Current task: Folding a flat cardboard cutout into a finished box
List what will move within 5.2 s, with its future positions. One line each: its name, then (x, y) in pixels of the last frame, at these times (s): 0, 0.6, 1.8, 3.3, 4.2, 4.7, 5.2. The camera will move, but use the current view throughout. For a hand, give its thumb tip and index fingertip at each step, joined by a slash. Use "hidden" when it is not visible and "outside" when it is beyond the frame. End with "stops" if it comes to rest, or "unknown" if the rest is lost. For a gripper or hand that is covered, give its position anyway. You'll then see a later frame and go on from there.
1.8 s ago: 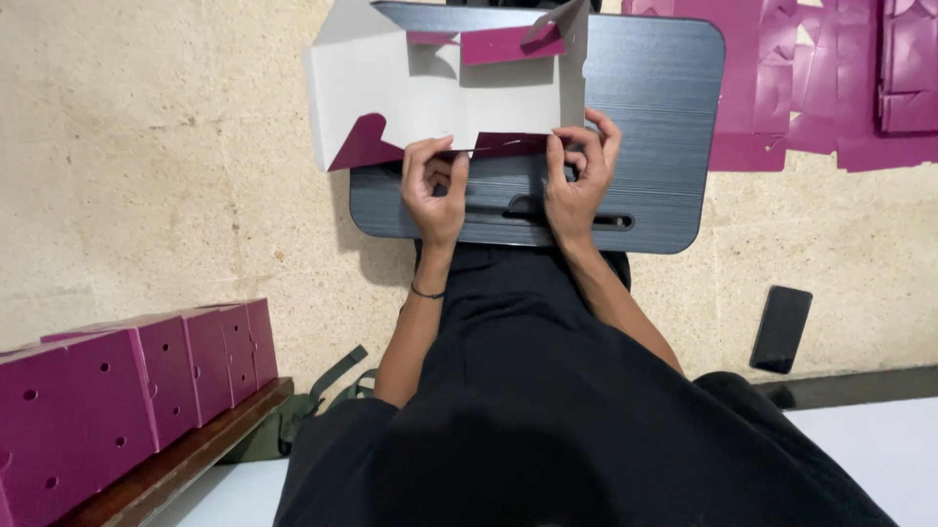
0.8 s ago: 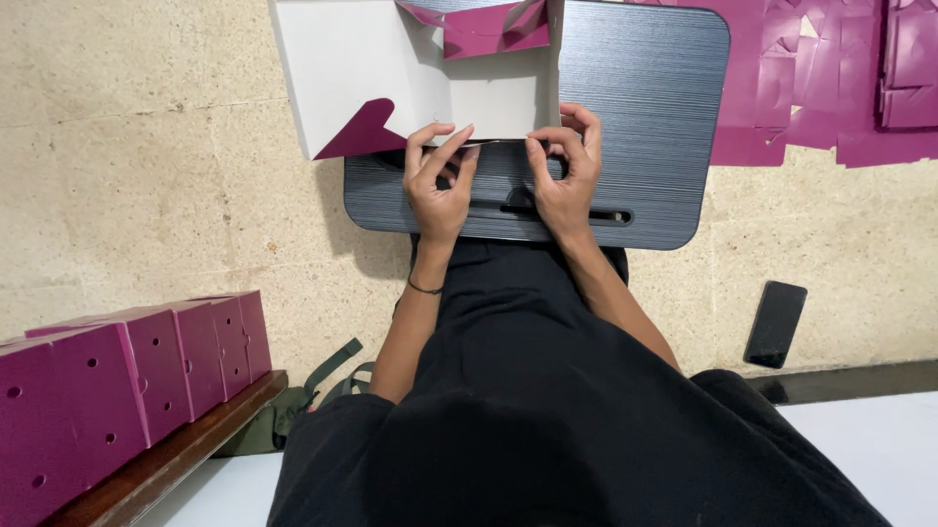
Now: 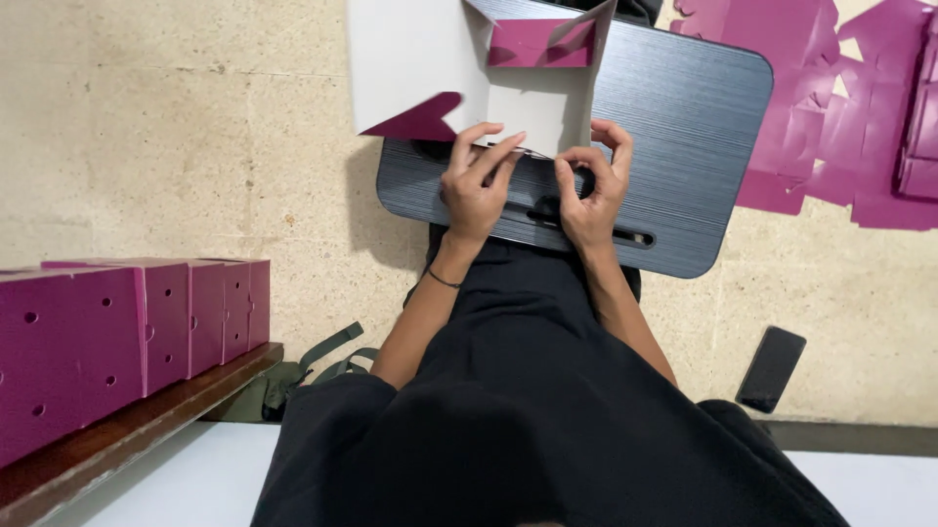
magenta cardboard box: (506, 85) (529, 79) (582, 83) (603, 88) (595, 84) (585, 108) (576, 110)
left hand: (517, 149)/(520, 136) (550, 173)/(554, 149) (552, 187)/(535, 158) (558, 150)/(561, 144) (445, 227)/(488, 155) (432, 260)/(479, 192) (451, 271)/(485, 197)
right hand: (561, 157)/(562, 156) (569, 154)/(576, 142) (584, 176)/(574, 166) (591, 151)/(593, 140) (589, 155)/(571, 140) (578, 187)/(559, 174) (572, 185)/(560, 171)

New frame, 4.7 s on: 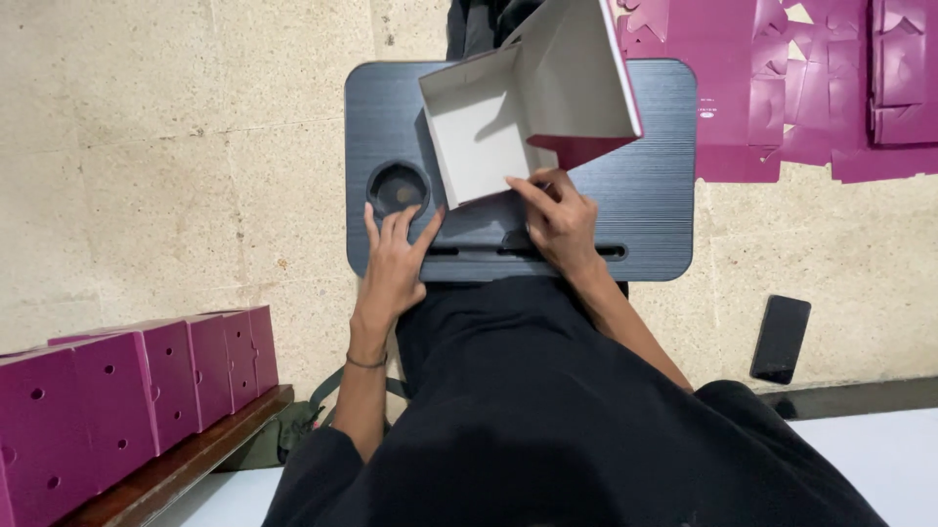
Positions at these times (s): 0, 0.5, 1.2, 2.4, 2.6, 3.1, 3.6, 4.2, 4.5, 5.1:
magenta cardboard box: (525, 114) (517, 117) (526, 100) (547, 94) (547, 95) (545, 90) (546, 91) (531, 102) (519, 112) (519, 112)
left hand: (411, 280)/(443, 209) (427, 289)/(446, 213) (513, 170)/(498, 169) (507, 161)/(490, 155) (504, 158)/(477, 158) (496, 150)/(485, 137) (494, 151)/(493, 141) (465, 135)/(463, 103) (444, 115)/(454, 112) (450, 120)/(444, 115)
right hand: (533, 189)/(511, 180) (528, 188)/(512, 177) (528, 167)/(524, 158) (555, 145)/(549, 138) (553, 146)/(549, 140) (553, 150)/(546, 144) (554, 149)/(545, 145) (561, 151)/(572, 148) (583, 131)/(592, 115) (587, 129)/(587, 130)

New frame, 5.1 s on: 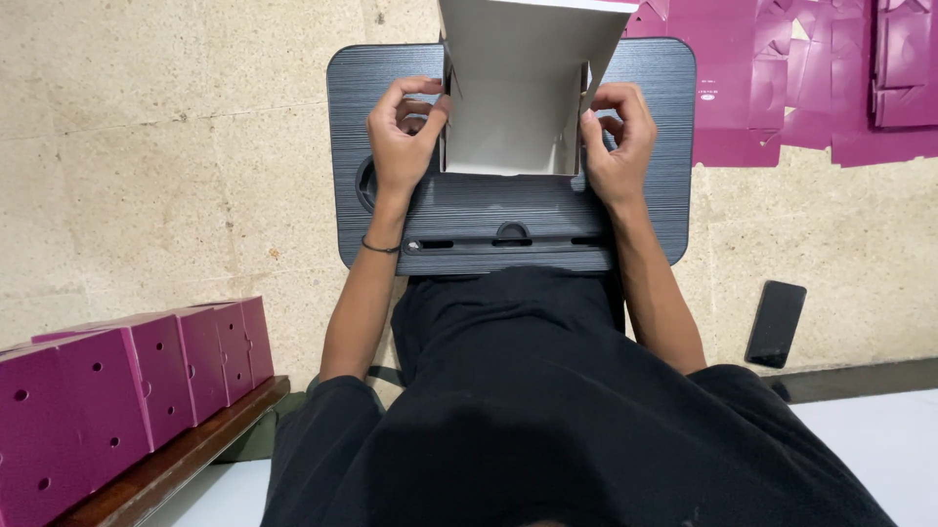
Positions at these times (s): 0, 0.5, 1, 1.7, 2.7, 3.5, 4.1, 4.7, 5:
magenta cardboard box: (517, 91) (517, 88) (517, 88) (516, 104) stops
left hand: (445, 99)/(438, 94) (443, 95)/(436, 91) (443, 95)/(452, 85) (435, 107)/(454, 97) (438, 112)/(453, 83) (426, 109)/(455, 87) (425, 107)/(450, 94) (433, 113)/(447, 94) (426, 104)/(448, 92)
right hand: (589, 108)/(589, 109) (590, 107)/(584, 108) (594, 107)/(580, 108) (597, 108)/(579, 111) (581, 126)/(574, 98) (575, 118)/(576, 107) (571, 122)/(569, 110) (575, 118)/(595, 99) (582, 120)/(653, 57)

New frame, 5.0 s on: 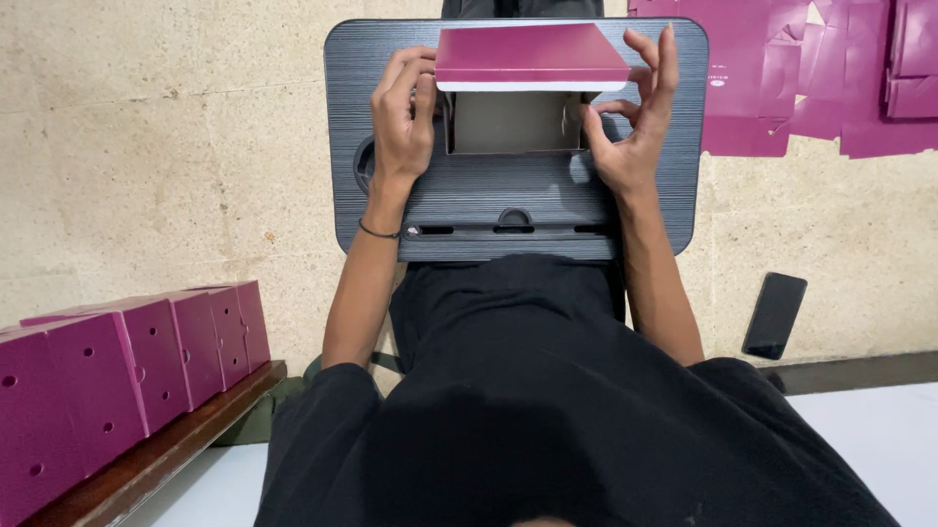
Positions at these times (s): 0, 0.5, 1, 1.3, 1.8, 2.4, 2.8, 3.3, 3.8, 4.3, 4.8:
magenta cardboard box: (520, 88) (520, 90) (522, 93) (523, 92) (527, 94) (523, 89) (523, 87) (527, 87) (530, 86) (529, 76) (531, 60)
left hand: (428, 82)/(451, 70) (425, 80)/(449, 72) (433, 79)/(439, 83) (433, 78)/(438, 83) (432, 76)/(430, 81) (444, 119)/(454, 90) (444, 122)/(454, 96) (449, 121)/(462, 94) (457, 120)/(467, 102) (459, 108)/(462, 102) (459, 103)/(459, 101)
right hand: (590, 103)/(670, 35) (601, 109)/(609, 56) (606, 109)/(606, 62) (608, 111)/(607, 62) (610, 112)/(611, 62) (604, 104)/(605, 62) (600, 104)/(603, 67) (606, 110)/(604, 67) (592, 143)/(584, 93) (590, 130)/(578, 101) (592, 114)/(589, 95)

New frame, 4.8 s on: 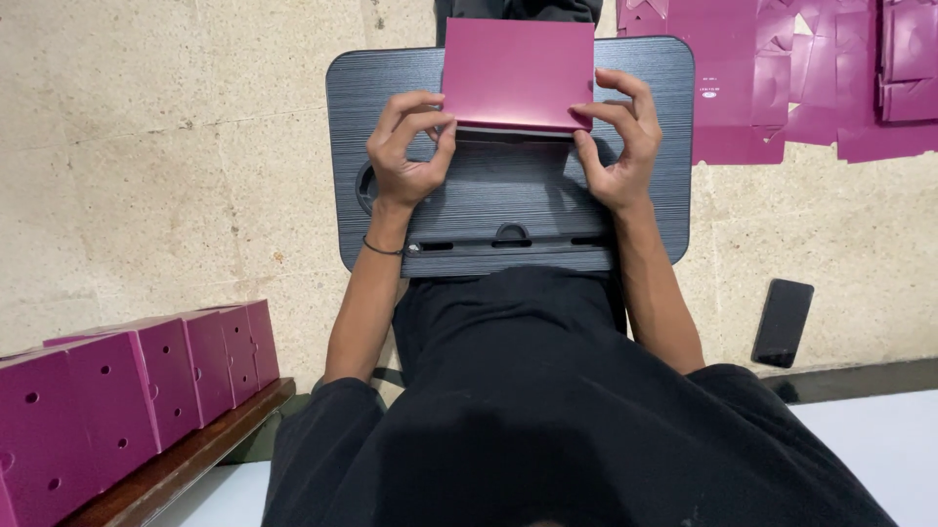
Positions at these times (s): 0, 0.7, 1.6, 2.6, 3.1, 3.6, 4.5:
magenta cardboard box: (519, 78) (519, 76) (519, 77) (518, 79) (519, 79) (529, 81) (555, 106)
left hand: (452, 121)/(452, 119) (451, 132)/(461, 130) (449, 116)/(449, 107) (457, 120)/(453, 93) (451, 111)/(448, 68) (458, 117)/(450, 65) (488, 165)/(451, 80)
right hand: (579, 127)/(576, 109) (586, 121)/(576, 115) (617, 102)/(611, 99) (590, 108)/(600, 93) (582, 106)/(585, 75) (608, 101)/(603, 69) (645, 115)/(639, 82)

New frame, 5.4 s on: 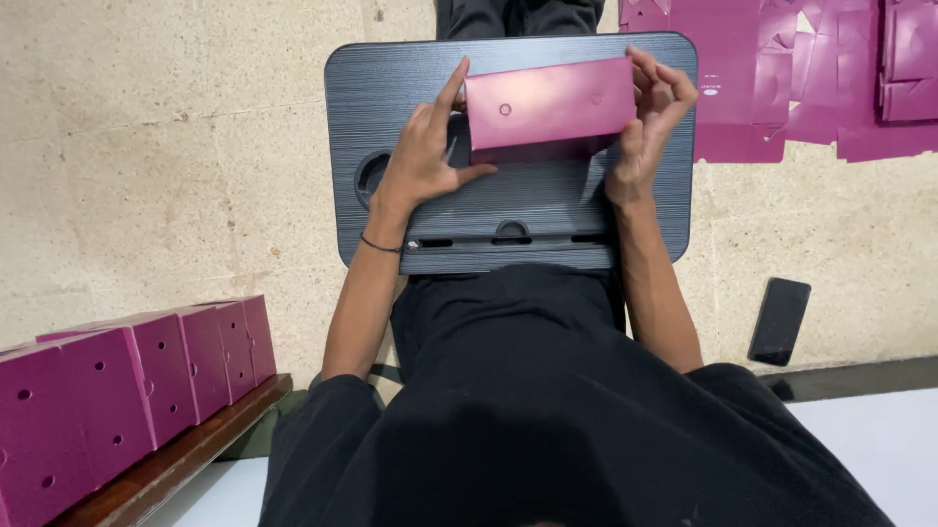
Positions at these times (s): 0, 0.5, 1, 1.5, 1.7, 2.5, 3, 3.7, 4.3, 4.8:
magenta cardboard box: (551, 110) (532, 113) (528, 126) (521, 130) (524, 133) (506, 113) (522, 90) (534, 118) (525, 126) (525, 130)
left hand: (504, 174)/(460, 65) (484, 159)/(482, 109) (468, 151)/(478, 113) (463, 151)/(443, 121) (465, 155)/(458, 133) (437, 128)/(446, 80) (409, 106)/(425, 50) (447, 149)/(459, 98) (481, 159)/(450, 124) (482, 165)/(454, 128)
right hand: (634, 124)/(657, 75) (580, 143)/(581, 99) (575, 168)/(579, 117) (560, 175)/(571, 136) (562, 171)/(573, 138) (566, 169)/(594, 95) (585, 137)/(594, 76) (605, 152)/(609, 85) (593, 149)/(624, 83) (597, 152)/(572, 126)

